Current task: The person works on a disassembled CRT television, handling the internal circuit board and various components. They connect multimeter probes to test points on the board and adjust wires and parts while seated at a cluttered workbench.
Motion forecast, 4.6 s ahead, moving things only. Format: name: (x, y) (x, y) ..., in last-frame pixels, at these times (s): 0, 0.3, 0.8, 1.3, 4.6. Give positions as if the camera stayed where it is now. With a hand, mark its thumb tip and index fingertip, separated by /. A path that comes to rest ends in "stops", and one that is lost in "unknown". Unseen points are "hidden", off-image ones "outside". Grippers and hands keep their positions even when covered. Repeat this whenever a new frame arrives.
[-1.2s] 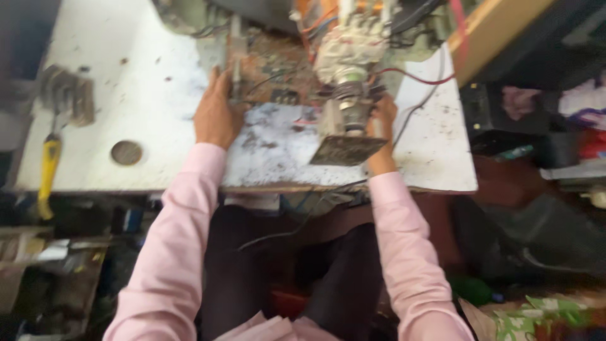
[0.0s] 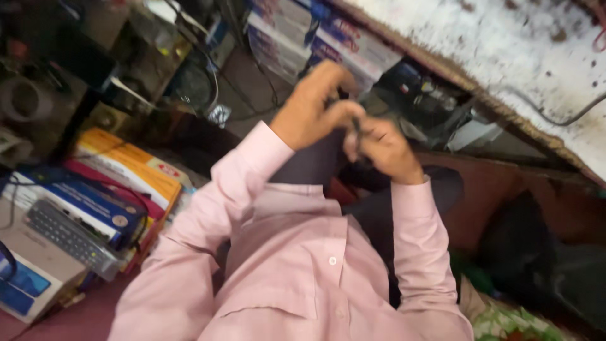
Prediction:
black power cord: (356, 125) (396, 122) (316, 105) (376, 69) (509, 90)
left hand: (353, 111)/(348, 89) (286, 85)/(291, 105) (252, 75)/(253, 83) outside outside
right hand: (354, 142)/(343, 139) (394, 159)/(369, 143) (516, 193)/(512, 176) (374, 85)/(374, 72) (422, 189)/(449, 209)

